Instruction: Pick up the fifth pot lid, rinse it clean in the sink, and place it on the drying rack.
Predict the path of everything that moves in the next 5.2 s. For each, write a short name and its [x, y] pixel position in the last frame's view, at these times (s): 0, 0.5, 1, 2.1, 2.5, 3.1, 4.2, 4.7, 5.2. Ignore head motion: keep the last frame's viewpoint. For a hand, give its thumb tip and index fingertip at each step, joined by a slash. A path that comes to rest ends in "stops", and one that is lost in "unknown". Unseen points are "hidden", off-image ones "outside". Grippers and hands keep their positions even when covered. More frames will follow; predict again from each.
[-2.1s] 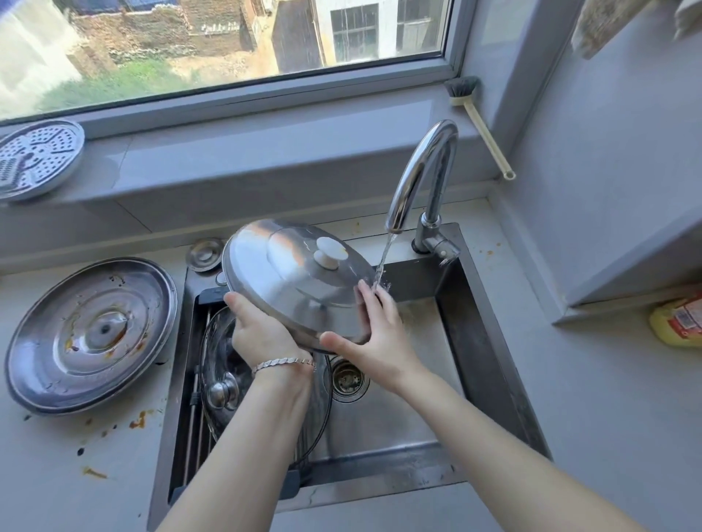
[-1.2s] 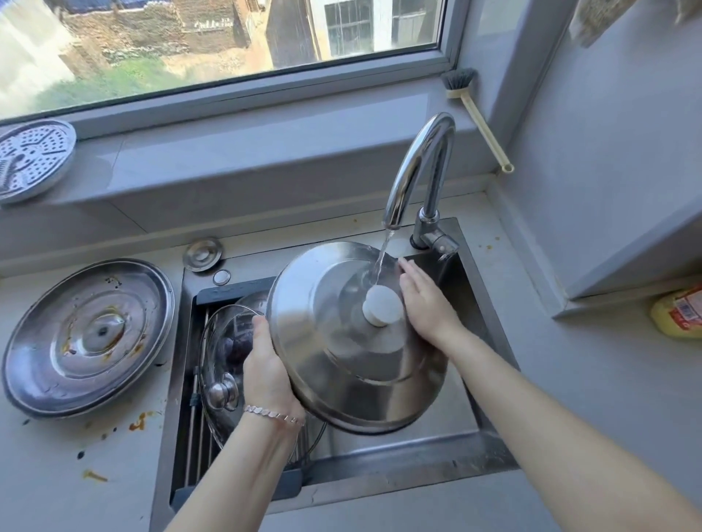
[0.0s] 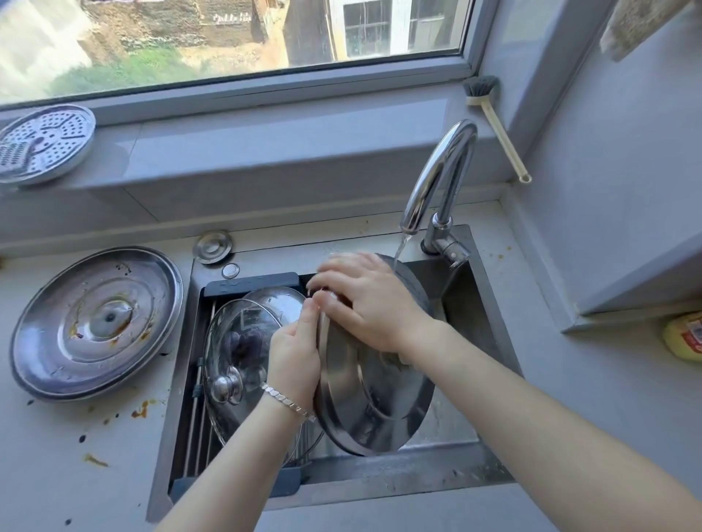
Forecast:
steel pot lid with white knob: [373, 356] [351, 319] [349, 304] [354, 329] [374, 346] [403, 344] [416, 368] [435, 351] [448, 367]
left hand: [308, 297]/[333, 328] [272, 269]/[295, 297] [261, 260]/[287, 292] [350, 280]/[330, 317] [434, 369]/[424, 360] [326, 316]/[338, 316] [349, 406]/[361, 397] [333, 339]/[361, 365] [335, 396]/[345, 401]
right hand: [319, 286]/[311, 280] [366, 274]/[377, 288] [361, 253]/[374, 274] [444, 289]/[438, 309] [396, 318]/[403, 330] [473, 389]/[472, 371] [416, 285]/[411, 288] [450, 345]/[448, 339] [497, 320]/[501, 328]

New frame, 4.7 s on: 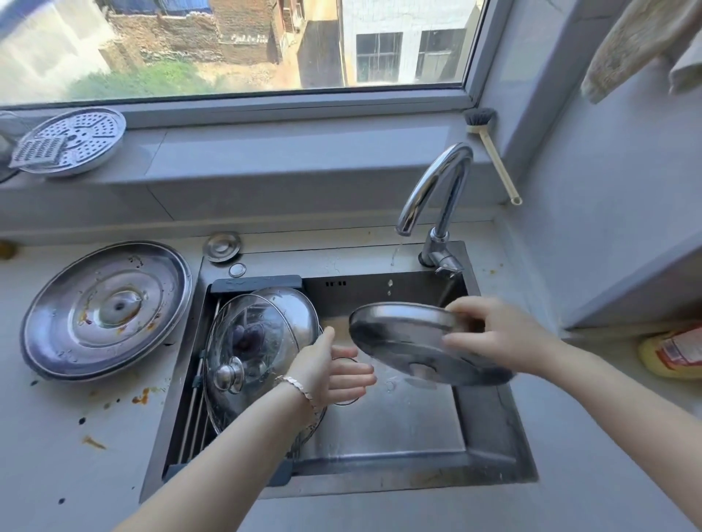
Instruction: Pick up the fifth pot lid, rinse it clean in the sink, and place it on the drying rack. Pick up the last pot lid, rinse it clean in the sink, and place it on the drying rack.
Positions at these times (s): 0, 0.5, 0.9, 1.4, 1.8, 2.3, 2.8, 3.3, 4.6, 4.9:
steel pot lid with white knob: [428, 346] [438, 362] [438, 355] [262, 326] [238, 324] [248, 326] [232, 327] stops
large steel pot lid with black knob: [107, 309] [107, 309] [107, 309] [107, 309] [107, 309] [107, 309] [106, 310] [98, 287] [363, 328] [368, 324]
left hand: [335, 331]/[358, 357] [334, 384]/[342, 388] [292, 381]/[307, 384] [190, 403]/[193, 390] [166, 403]/[167, 393] [163, 382]/[167, 374] [127, 345]/[132, 348] [78, 354]/[52, 348] [286, 289]/[288, 314] [292, 288]/[293, 310]
right hand: [441, 340]/[439, 333] [484, 322]/[488, 330] [481, 310]/[480, 319] [290, 284]/[305, 300] [260, 286]/[268, 294] [262, 302]/[296, 305] [222, 318]/[225, 314] [283, 344]/[262, 350] [435, 270]/[436, 277] [442, 275]/[439, 286]

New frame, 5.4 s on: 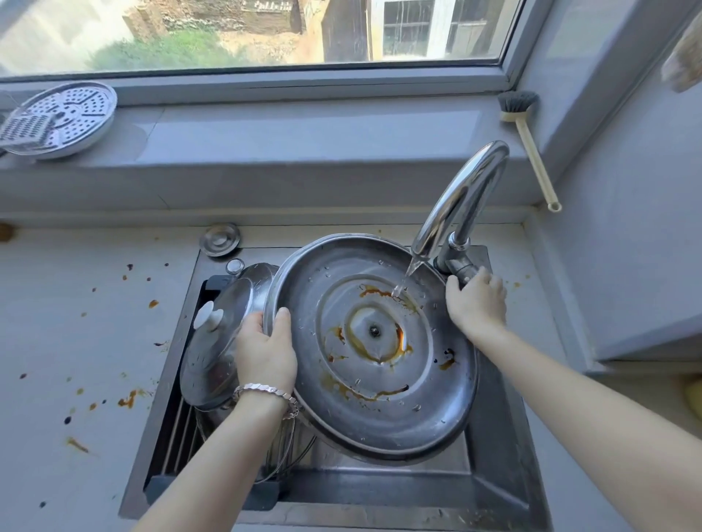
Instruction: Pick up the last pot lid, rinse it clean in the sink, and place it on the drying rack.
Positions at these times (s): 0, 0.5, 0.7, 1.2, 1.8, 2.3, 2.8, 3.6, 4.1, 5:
large steel pot lid with black knob: [373, 344] [374, 358] [373, 354] [340, 345] [332, 337] [408, 362] [404, 364] [392, 355] [331, 327] [485, 419]
left hand: [280, 305]/[281, 332] [272, 321]/[280, 351] [269, 324]/[275, 356] [236, 330]/[247, 362] [231, 334]/[248, 360] [283, 339]/[303, 363] [268, 336]/[291, 368] [266, 322]/[285, 367] [236, 294]/[240, 345] [434, 379]/[436, 359]
right hand: [455, 278]/[477, 272] [348, 347]/[360, 289] [338, 356]/[343, 297] [367, 364]/[389, 308] [395, 354]/[418, 305] [291, 363]/[284, 311] [307, 350]/[297, 299] [296, 321]/[306, 267] [414, 411]/[397, 357] [459, 382]/[401, 372]

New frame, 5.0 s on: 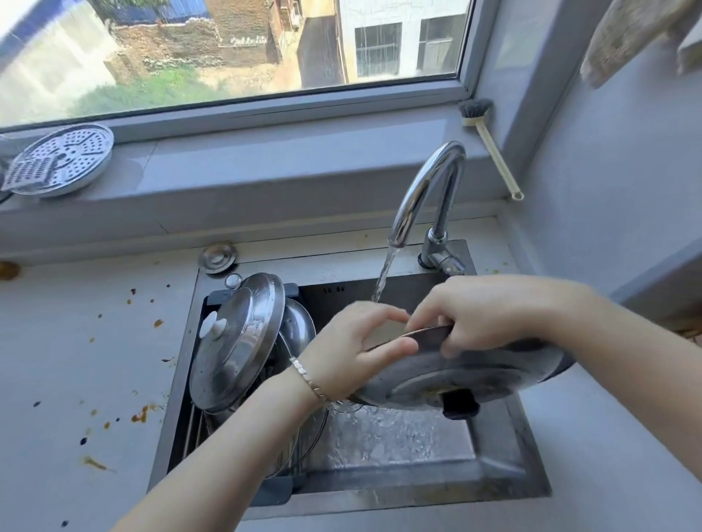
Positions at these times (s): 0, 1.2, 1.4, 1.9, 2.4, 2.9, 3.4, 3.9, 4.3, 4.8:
large steel pot lid with black knob: [461, 371] [379, 356] [382, 359] [368, 348] [362, 326] [350, 319] [345, 305] [326, 306] [356, 335] [355, 336]
left hand: [413, 341]/[418, 331] [309, 294]/[334, 335] [317, 299]/[333, 341] [329, 312]/[318, 371] [314, 284]/[322, 336] [271, 285]/[304, 320] [256, 269]/[293, 294] [232, 278]/[271, 306] [265, 291]/[294, 331] [285, 283]/[299, 329]
right hand: [438, 345]/[388, 343] [328, 289]/[334, 259] [333, 288]/[345, 264] [386, 260]/[372, 283] [327, 253]/[354, 244] [305, 337]/[314, 283] [286, 317]/[278, 276] [373, 332]/[385, 300] [406, 293]/[399, 277] [354, 260]/[352, 256]

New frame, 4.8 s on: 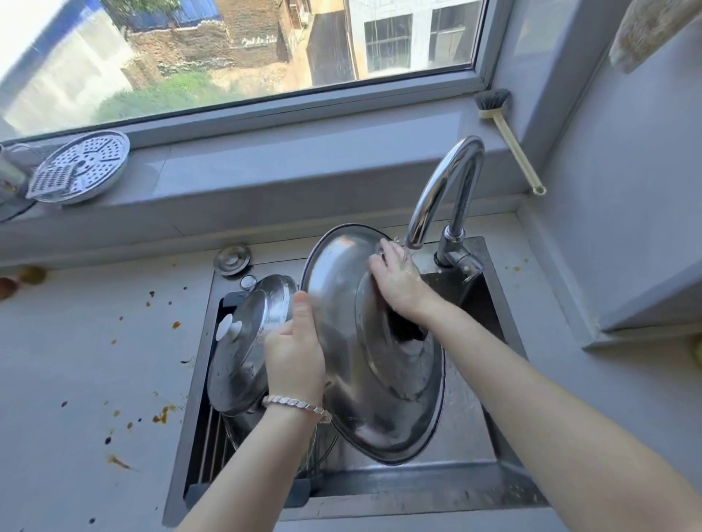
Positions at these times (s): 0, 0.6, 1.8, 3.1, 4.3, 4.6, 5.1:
large steel pot lid with black knob: [372, 341] [384, 360] [446, 391] [417, 391] [378, 373] [174, 322] [227, 381]
left hand: [299, 288]/[314, 335] [303, 300]/[310, 347] [370, 404]/[392, 415] [383, 409]/[384, 399] [266, 359]/[281, 365] [102, 364]/[188, 357] [155, 427]/[194, 417]
right hand: [369, 262]/[367, 257] [420, 297]/[413, 298] [499, 317]/[495, 330] [443, 411]/[431, 380] [382, 288]/[362, 268] [237, 276]/[194, 273] [271, 355]/[244, 284]

